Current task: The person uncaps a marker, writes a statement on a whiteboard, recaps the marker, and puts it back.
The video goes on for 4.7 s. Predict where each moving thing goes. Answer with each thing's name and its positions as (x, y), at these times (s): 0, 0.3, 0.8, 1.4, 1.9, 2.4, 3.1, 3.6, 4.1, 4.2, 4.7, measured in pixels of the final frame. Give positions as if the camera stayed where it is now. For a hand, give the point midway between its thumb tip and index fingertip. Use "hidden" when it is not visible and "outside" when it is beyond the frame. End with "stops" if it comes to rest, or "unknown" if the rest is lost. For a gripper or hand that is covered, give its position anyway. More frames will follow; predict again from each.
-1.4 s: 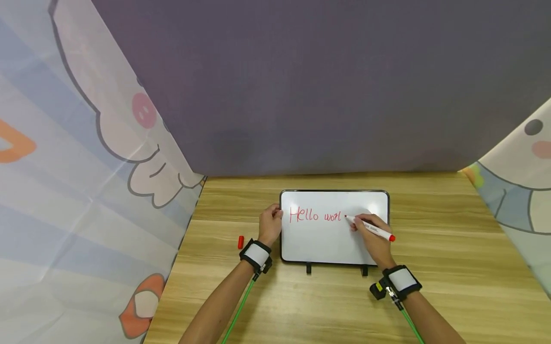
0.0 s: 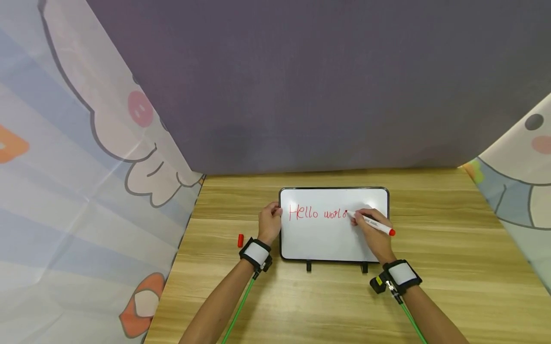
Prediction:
white marker with red end: (372, 223) (371, 223) (373, 228) (380, 224) (381, 222) (379, 228) (379, 232) (392, 214) (366, 216) (361, 216) hidden
left hand: (281, 209) (281, 209) (280, 210) (280, 210) (280, 210) (280, 209) (280, 210) (280, 209) (245, 230) (243, 236) unknown
right hand: (359, 216) (359, 216) (361, 222) (368, 218) (369, 216) (367, 221) (367, 226) (377, 204) (353, 207) (348, 207) unknown

